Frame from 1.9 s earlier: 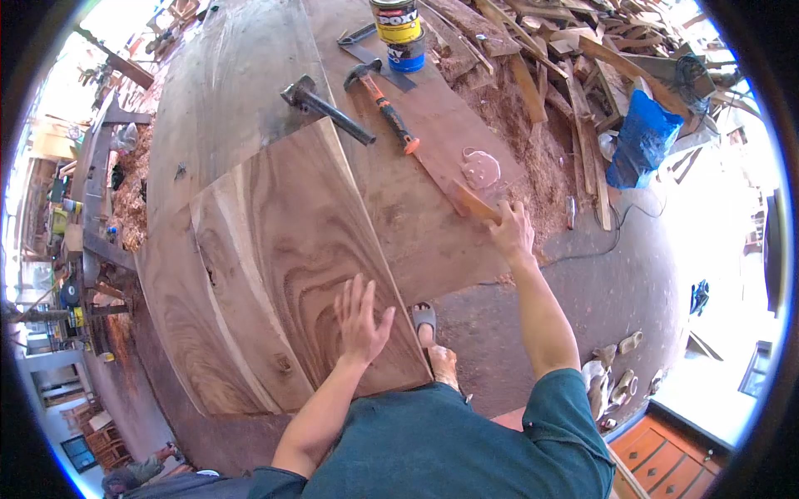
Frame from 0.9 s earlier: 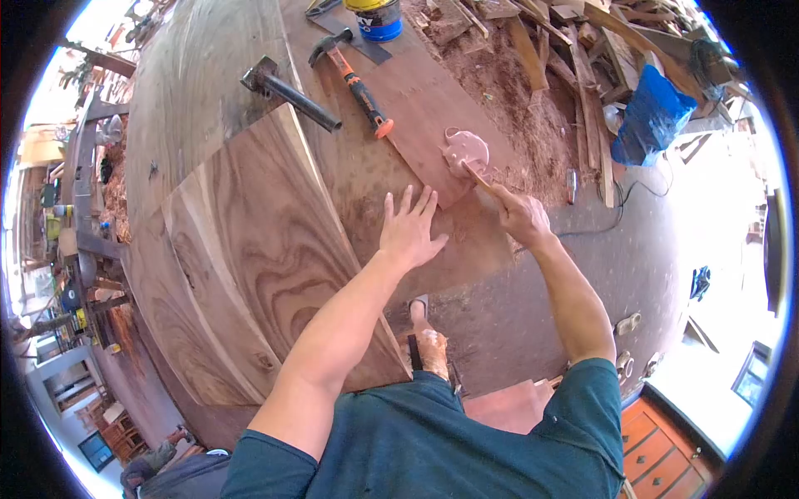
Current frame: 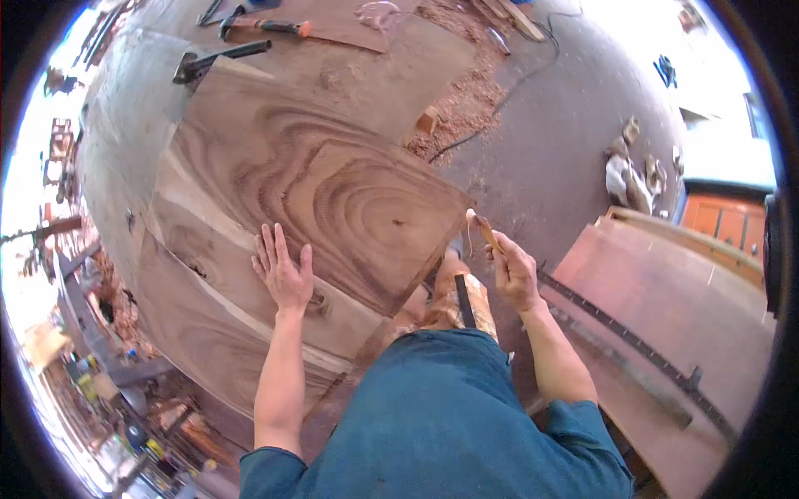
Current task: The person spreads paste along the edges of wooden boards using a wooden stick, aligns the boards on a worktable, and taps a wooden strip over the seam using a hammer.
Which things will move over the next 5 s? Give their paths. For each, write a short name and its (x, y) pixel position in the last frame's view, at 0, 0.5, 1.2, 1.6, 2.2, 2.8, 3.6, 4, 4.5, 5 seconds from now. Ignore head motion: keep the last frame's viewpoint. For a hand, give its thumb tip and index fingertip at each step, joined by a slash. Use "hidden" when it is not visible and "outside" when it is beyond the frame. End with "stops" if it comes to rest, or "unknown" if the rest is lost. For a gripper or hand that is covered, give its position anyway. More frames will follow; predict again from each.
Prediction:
flat wooden spreading stick: (491, 238) (474, 228) (471, 236) (488, 227) (458, 253) (448, 278) (474, 240) (452, 266) (425, 297) (424, 290)
right hand: (496, 248)/(493, 230) (470, 250)/(478, 231) (486, 258)/(477, 239) (495, 243)/(493, 225) (474, 273)/(465, 255) (467, 292)/(454, 278) (481, 252)/(479, 235) (464, 281)/(457, 266) (444, 315)/(433, 299) (433, 309)/(428, 293)

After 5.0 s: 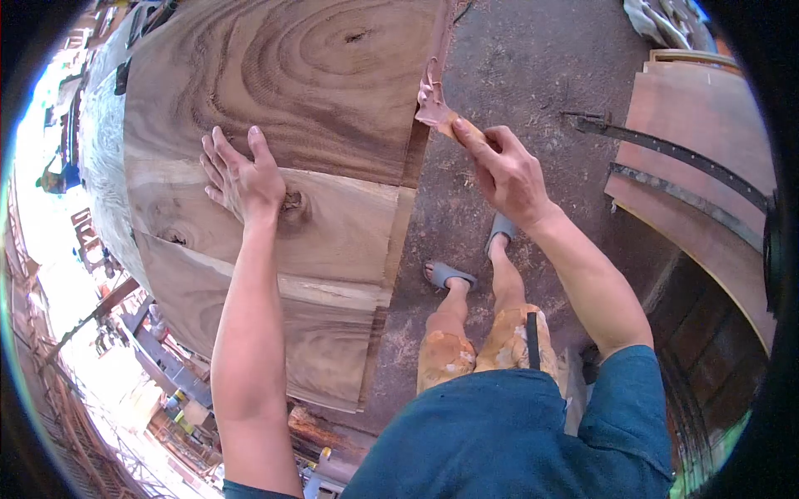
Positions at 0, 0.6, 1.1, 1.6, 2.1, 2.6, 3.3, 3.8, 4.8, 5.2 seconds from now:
flat wooden spreading stick: (449, 128) outside (453, 84) (439, 162) (422, 223) (417, 222) (417, 236) (405, 295) (444, 224) (402, 301)
right hand: (480, 162)/(453, 124) (520, 9)/outside (504, 111)/(467, 81) (492, 186)/(450, 159) (476, 242)/(436, 222) (451, 251)/(425, 223) (460, 263)/(426, 234) (451, 307)/(415, 294) (459, 245)/(444, 214) (439, 323)/(414, 305)

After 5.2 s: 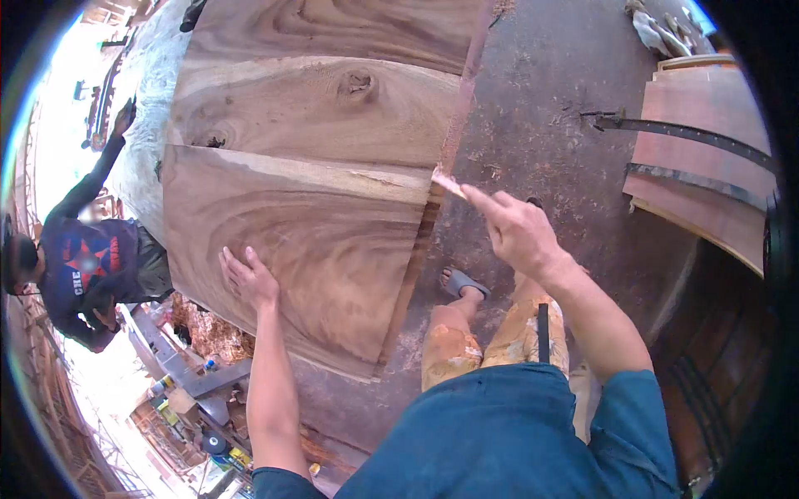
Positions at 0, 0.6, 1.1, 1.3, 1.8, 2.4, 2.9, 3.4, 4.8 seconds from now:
flat wooden spreading stick: (456, 188) (499, 162) (467, 150) (453, 214) (589, 169) outside outside outside (452, 193)
right hand: (493, 220)/(469, 190) (517, 178)/(481, 153) (496, 186)/(477, 160) (489, 242)/(468, 216) (595, 174)/(580, 157) outside outside outside (474, 212)/(460, 190)

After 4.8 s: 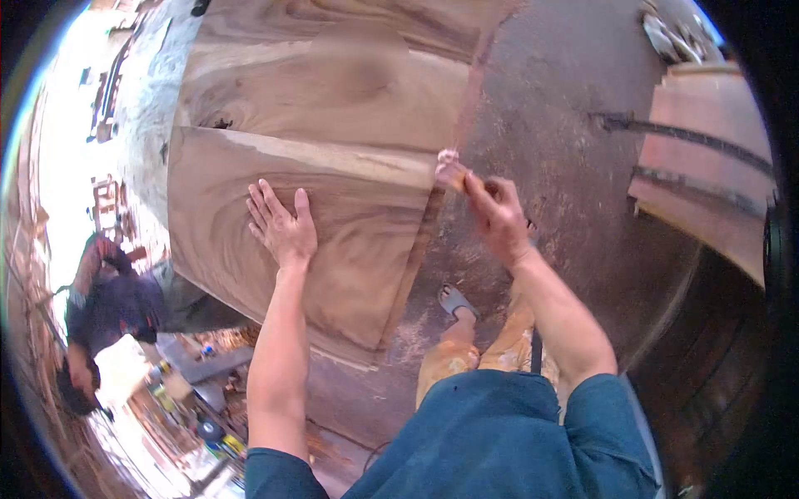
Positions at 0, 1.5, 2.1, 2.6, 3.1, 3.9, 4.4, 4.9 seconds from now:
flat wooden spreading stick: (459, 180) (448, 224) (444, 243) (493, 188) (459, 213) (446, 269) (449, 233) (448, 234)
right hand: (480, 200)/(468, 177) (482, 249)/(461, 227) (464, 269)/(450, 245) (495, 202)/(498, 185) (475, 231)/(478, 230) (470, 285)/(459, 265) (476, 254)/(456, 230) (477, 259)/(460, 238)

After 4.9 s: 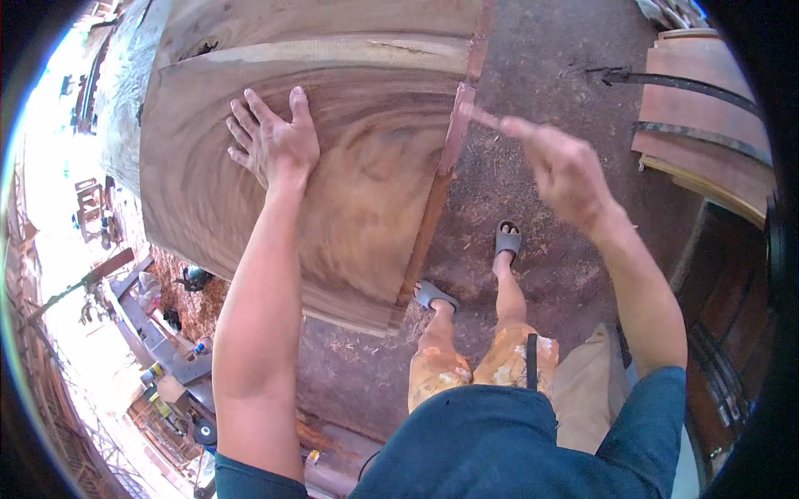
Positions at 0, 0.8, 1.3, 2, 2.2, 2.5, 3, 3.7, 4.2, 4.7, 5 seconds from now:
flat wooden spreading stick: (491, 120) (462, 208) (441, 269) (454, 239) (476, 164) (448, 244) (429, 305) (429, 262) (464, 281) (429, 283) (470, 275)
right hand: (529, 152)/(508, 122) (502, 232)/(475, 201) (479, 285)/(453, 261) (497, 250)/(471, 224) (507, 196)/(489, 163) (477, 271)/(460, 240) (456, 326)/(440, 300) (438, 279)/(440, 257) (480, 292)/(473, 273) (437, 281)/(438, 298) (475, 291)/(474, 284)

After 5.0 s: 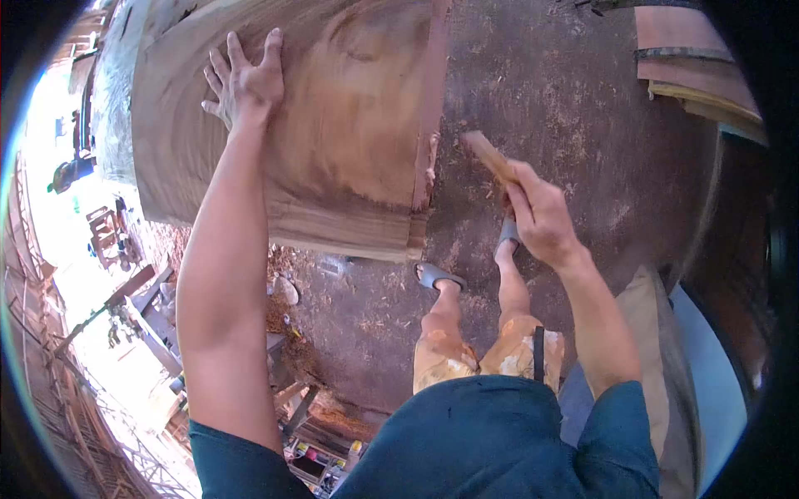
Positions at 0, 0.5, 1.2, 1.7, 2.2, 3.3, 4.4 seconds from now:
flat wooden spreading stick: (497, 163) (450, 201) (443, 228) (453, 218) (447, 209) (449, 186) (437, 258)
right hand: (508, 182)/(505, 175) (483, 226)/(466, 203) (477, 258)/(456, 227) (490, 239)/(466, 213) (490, 231)/(455, 205) (483, 212)/(459, 182) (470, 274)/(443, 256)

